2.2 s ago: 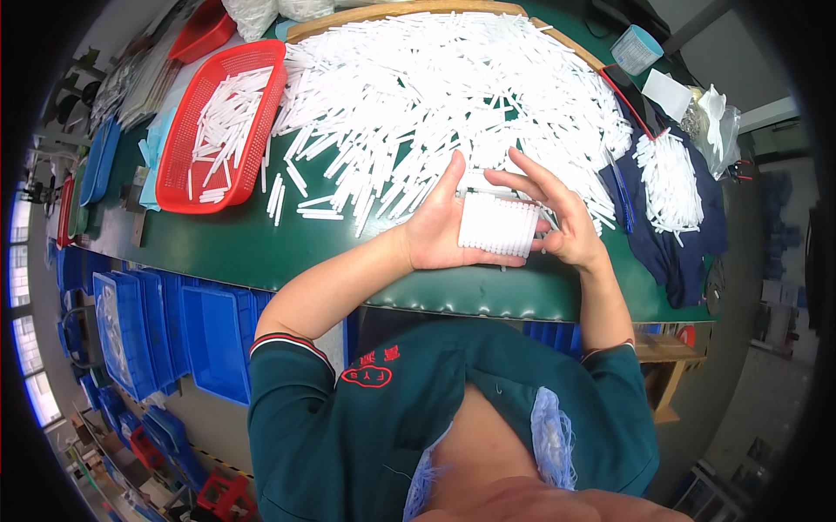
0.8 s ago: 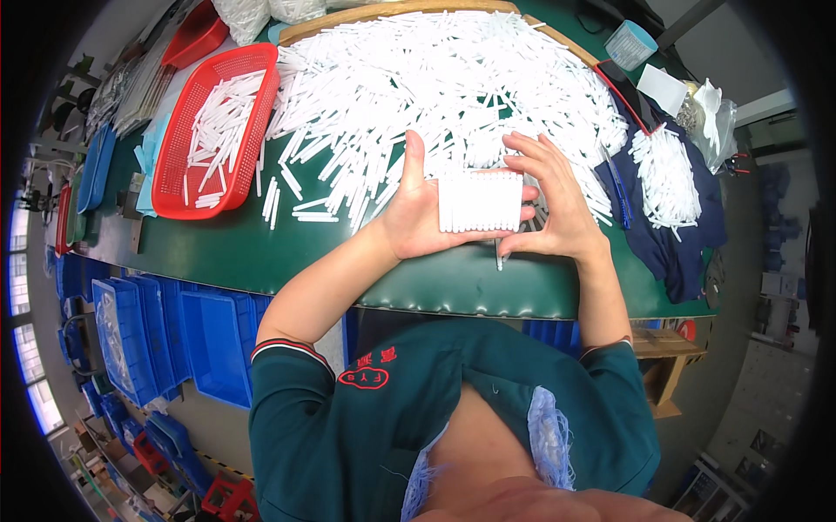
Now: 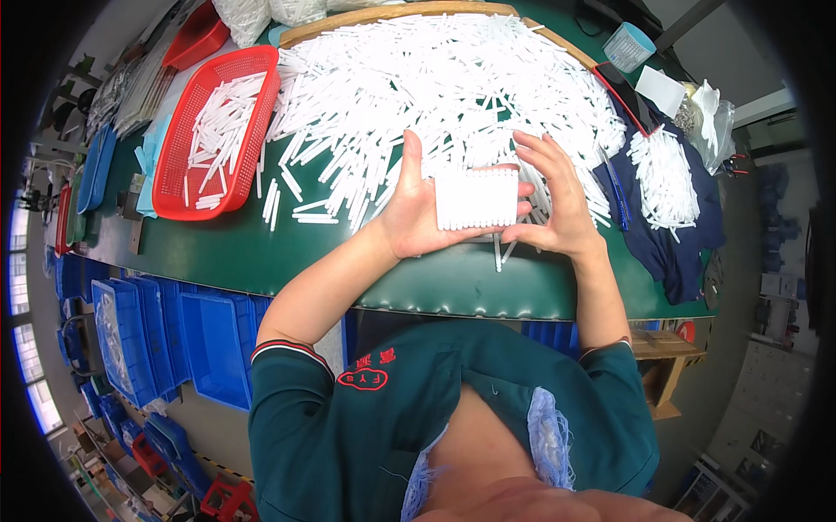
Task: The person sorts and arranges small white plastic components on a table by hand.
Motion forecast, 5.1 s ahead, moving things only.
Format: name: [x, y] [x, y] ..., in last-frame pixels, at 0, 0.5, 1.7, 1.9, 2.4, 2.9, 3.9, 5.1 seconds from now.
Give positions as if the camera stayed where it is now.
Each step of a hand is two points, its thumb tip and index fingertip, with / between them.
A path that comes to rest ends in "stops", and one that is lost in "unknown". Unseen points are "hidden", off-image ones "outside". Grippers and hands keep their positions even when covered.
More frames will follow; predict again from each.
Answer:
right hand: [499, 240]/[518, 150] [540, 211]/[536, 152] [485, 232]/[492, 167] [507, 204]/[535, 145] [666, 154]/[701, 162] [493, 223]/[524, 132] [473, 231]/[477, 163] [656, 146]/[693, 146]

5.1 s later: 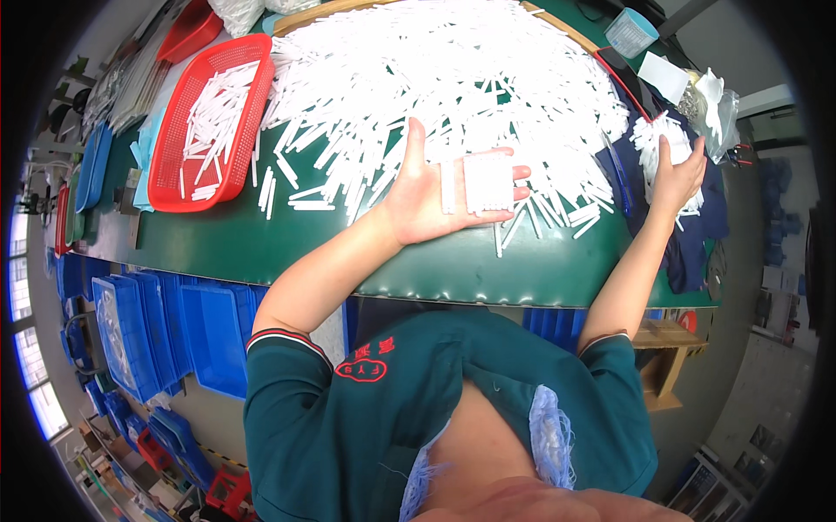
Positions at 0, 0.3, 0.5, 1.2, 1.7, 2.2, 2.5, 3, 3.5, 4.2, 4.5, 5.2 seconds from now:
right hand: [658, 132]/[695, 133] [540, 148]/[583, 91] [482, 191]/[501, 115] [506, 210]/[492, 142] [513, 194]/[520, 124] [671, 146]/[705, 147] [527, 166]/[549, 104] [484, 213]/[471, 149] [671, 148]/[707, 159] [476, 224]/[483, 138] [461, 231]/[462, 152] [496, 193]/[515, 122]

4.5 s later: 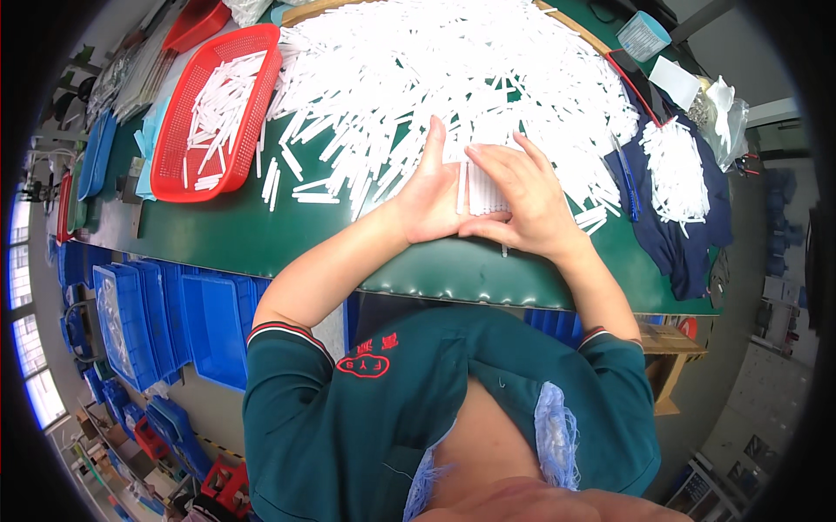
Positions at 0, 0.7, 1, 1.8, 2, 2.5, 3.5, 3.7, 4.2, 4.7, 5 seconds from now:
left hand: [424, 113]/[513, 153] [414, 106]/[519, 149] [410, 104]/[519, 149] unknown
right hand: [467, 228]/[472, 148] [505, 191]/[527, 120] [488, 216]/[500, 136] [491, 222]/[501, 140] [482, 226]/[493, 145] [478, 223]/[485, 149] [570, 143]/[595, 107] [574, 140]/[594, 105] [579, 138]/[590, 106] unknown

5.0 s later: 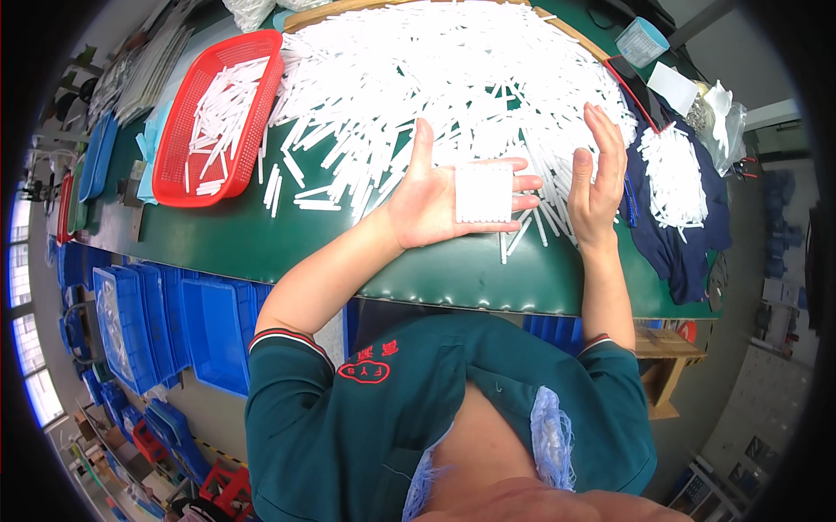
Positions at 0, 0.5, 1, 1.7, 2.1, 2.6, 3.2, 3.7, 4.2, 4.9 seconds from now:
bunch of white plastic tubes: [483, 193] [478, 188] [223, 104] hidden hidden hidden hidden hidden hidden hidden
bunch of white plastic tubes: hidden hidden hidden hidden hidden hidden hidden [515, 147] [510, 157] [498, 171]
left hand: [407, 112]/[524, 166] [401, 110]/[519, 157] [161, 121]/[202, 85] [454, 59]/[403, 21] [464, 71]/[455, 47] [455, 106]/[448, 57] [454, 71]/[440, 65] [544, 142]/[539, 154] [537, 144]/[537, 147] [523, 156]/[524, 160]

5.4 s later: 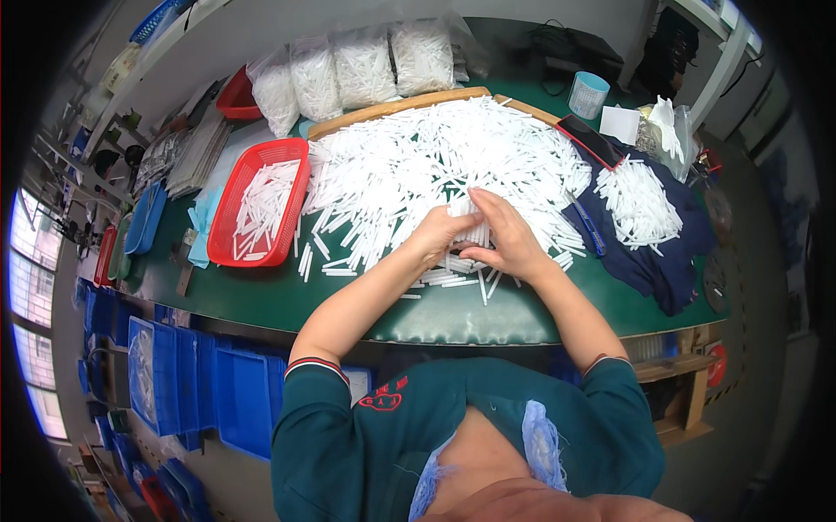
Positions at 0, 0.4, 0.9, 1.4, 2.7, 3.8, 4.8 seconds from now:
bunch of white plastic tubes: [469, 222] [418, 182] [454, 239] [466, 253] stops
left hand: [476, 210]/[483, 210] [430, 172]/[432, 166] [449, 229]/[477, 219] [431, 211]/[488, 226] [411, 202]/[484, 218] [426, 206]/[489, 224] [421, 205]/[489, 219]
right hand: [464, 256]/[470, 195] [469, 246]/[479, 186] [470, 265]/[479, 186] [465, 278]/[471, 197] [477, 282]/[476, 192] [464, 289]/[459, 224] [477, 261]/[488, 193]

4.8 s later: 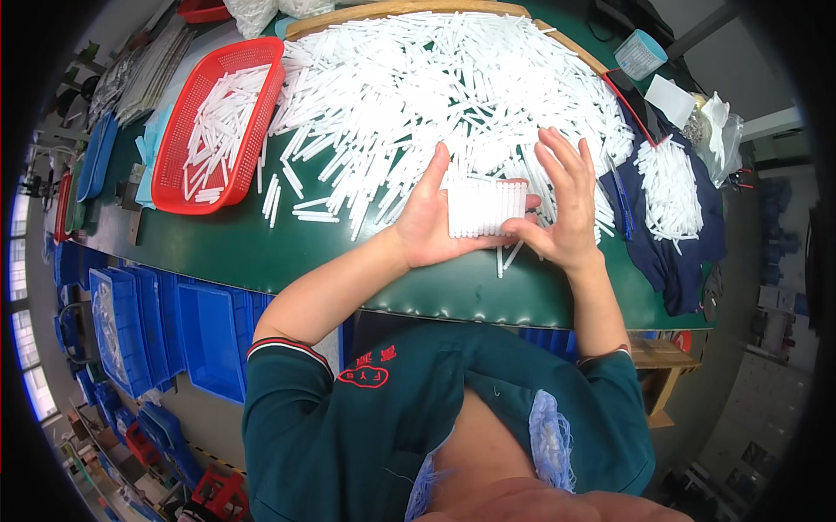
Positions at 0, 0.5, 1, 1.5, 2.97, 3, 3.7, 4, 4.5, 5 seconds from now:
left hand: [435, 137]/[518, 169] [430, 135]/[514, 173] [444, 145]/[517, 181] [431, 134]/[522, 183] [420, 129]/[508, 159] [418, 129]/[507, 158] [427, 132]/[518, 178] [422, 129]/[518, 175] stops
right hand: [500, 224]/[535, 145] [510, 212]/[539, 148] [481, 244]/[489, 182] [672, 167]/[702, 179] [500, 230]/[504, 166] [501, 229]/[505, 165] [573, 159]/[609, 124] [666, 166]/[695, 176] [516, 210]/[539, 136] [497, 238]/[504, 164]

